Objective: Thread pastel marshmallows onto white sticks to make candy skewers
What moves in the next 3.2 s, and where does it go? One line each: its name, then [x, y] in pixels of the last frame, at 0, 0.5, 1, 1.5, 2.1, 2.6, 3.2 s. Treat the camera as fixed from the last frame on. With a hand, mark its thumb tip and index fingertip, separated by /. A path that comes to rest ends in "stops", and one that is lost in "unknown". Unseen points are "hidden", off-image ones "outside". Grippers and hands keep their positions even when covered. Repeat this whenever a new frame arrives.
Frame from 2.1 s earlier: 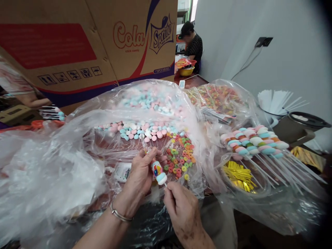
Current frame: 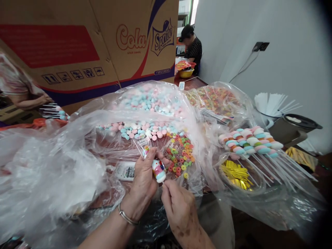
marshmallow candy skewer on white stick: [160, 176] [162, 163] [158, 153] [159, 151] [156, 155] [148, 156] [130, 180]
clear printed candy wrapper: [152, 158] [153, 145] [153, 142] [155, 144] [153, 147] [144, 149] [125, 182]
left hand: [158, 147]/[157, 152] [159, 135]/[156, 139] [165, 140]/[160, 146] [161, 147]/[166, 147] [165, 150]/[164, 158] [158, 152]/[157, 149] [155, 173]/[157, 179]
right hand: [169, 186]/[163, 191] [166, 175]/[163, 180] [163, 163]/[161, 173] [163, 163]/[161, 170] [159, 167]/[157, 180] [159, 167]/[155, 156] [154, 168]/[156, 169]

